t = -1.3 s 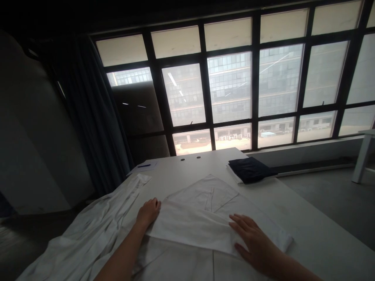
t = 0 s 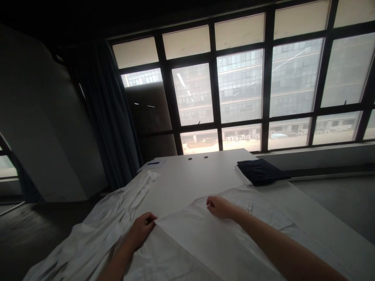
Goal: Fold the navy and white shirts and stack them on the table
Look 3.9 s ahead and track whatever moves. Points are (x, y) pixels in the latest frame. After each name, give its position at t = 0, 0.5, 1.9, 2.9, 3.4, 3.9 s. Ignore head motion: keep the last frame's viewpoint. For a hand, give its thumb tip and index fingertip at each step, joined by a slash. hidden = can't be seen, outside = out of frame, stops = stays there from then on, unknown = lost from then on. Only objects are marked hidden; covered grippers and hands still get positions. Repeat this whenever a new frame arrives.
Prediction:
left hand: (155, 221)/(156, 222) (153, 218)/(153, 221) (187, 253)/(183, 224) (185, 250)/(182, 228) (188, 239)/(188, 219) (169, 237)/(170, 220)
right hand: (210, 208)/(208, 207) (197, 201)/(194, 202) (240, 202)/(241, 192) (268, 217)/(261, 205) (265, 222)/(262, 207) (287, 224)/(281, 209)

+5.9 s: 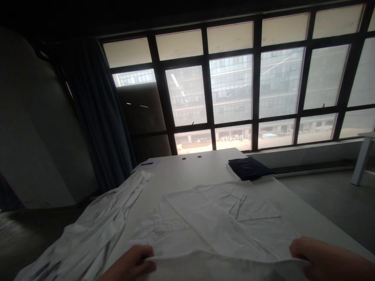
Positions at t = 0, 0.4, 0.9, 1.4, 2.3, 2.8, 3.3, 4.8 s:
white shirt: (216, 232) (216, 229) (214, 227) (216, 227) (216, 226) (216, 226) (215, 226) (217, 224)
left hand: (154, 265)/(149, 267) (157, 240)/(150, 249) (150, 235)/(149, 240) (158, 231)/(157, 236) (167, 234)/(166, 238) (168, 233)/(165, 238) (167, 233)/(168, 235) (215, 241)/(218, 236)
right hand: (313, 270)/(301, 262) (278, 219)/(280, 223) (281, 218)/(281, 223) (282, 216)/(284, 223) stops

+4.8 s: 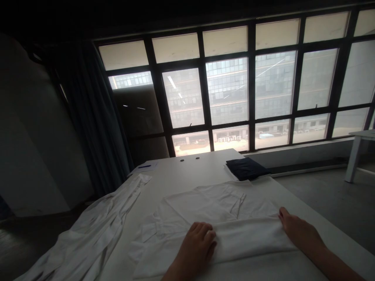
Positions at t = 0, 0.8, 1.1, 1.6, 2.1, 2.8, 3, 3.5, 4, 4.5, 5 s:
white shirt: (216, 225) (214, 224) (215, 225) (214, 228) (214, 247) (215, 241) (215, 241) (214, 237) (217, 239) (221, 243) (221, 241)
left hand: (214, 242)/(217, 237) (221, 256)/(221, 228) (203, 257)/(203, 228) (160, 255)/(159, 233) (142, 259)/(143, 256) (164, 218)/(162, 217) (163, 217)/(159, 216) (164, 210)/(160, 214) unknown
right hand: (279, 215)/(282, 221) (228, 251)/(218, 227) (249, 240)/(241, 219) (269, 232)/(264, 215) (279, 236)/(290, 245) (253, 201)/(250, 199) (252, 200)/(250, 199) (249, 190)/(252, 189) (266, 198)/(264, 199) (279, 217)/(273, 217) (275, 215)/(273, 215)

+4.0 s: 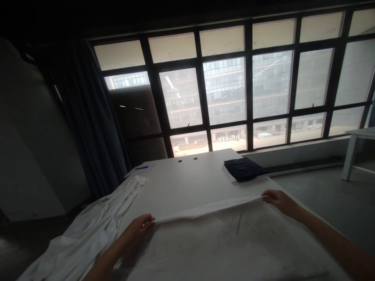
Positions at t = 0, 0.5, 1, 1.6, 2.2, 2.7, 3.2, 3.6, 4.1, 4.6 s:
right hand: (263, 199)/(261, 199) (276, 218)/(270, 218) (273, 216)/(271, 216) (270, 212)/(270, 215) (271, 211)/(272, 215) (271, 213)/(272, 216) (271, 213)/(271, 216) (271, 213)/(271, 216) (271, 213)/(270, 214) (262, 212)/(257, 209)

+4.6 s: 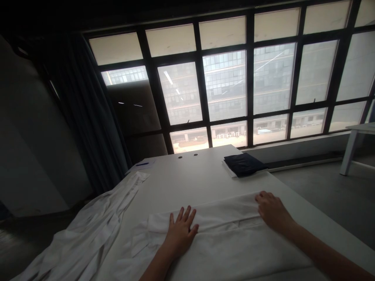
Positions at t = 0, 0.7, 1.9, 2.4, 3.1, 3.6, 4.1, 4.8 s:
left hand: (197, 226)/(196, 210) (195, 226)/(192, 210) (199, 243)/(203, 234) (195, 237)/(195, 240) (189, 234)/(190, 233) (190, 233)/(196, 229) (189, 232)/(192, 224) (188, 233)/(192, 224)
right hand: (261, 206)/(256, 203) (229, 209)/(229, 196) (230, 225)/(234, 230) (240, 219)/(249, 228) (263, 198)/(268, 204) (262, 200)/(269, 207) (260, 202)/(267, 205) (264, 201)/(267, 204)

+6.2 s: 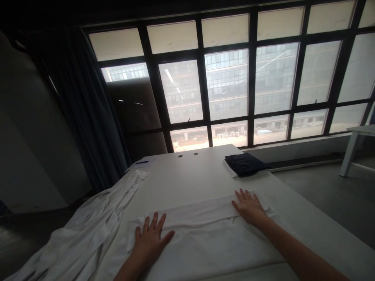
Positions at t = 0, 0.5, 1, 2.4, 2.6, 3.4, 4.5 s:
white shirt: (212, 236) (214, 236) (217, 234) (231, 236) (236, 235) (262, 234) (263, 237)
left hand: (172, 231)/(164, 215) (147, 222)/(136, 214) unknown
right hand: (234, 203)/(236, 192) (223, 217)/(221, 204) (216, 241)/(212, 218) (186, 245)/(188, 219) (186, 247)/(188, 219) (231, 199)/(226, 204) (240, 271)/(235, 274)

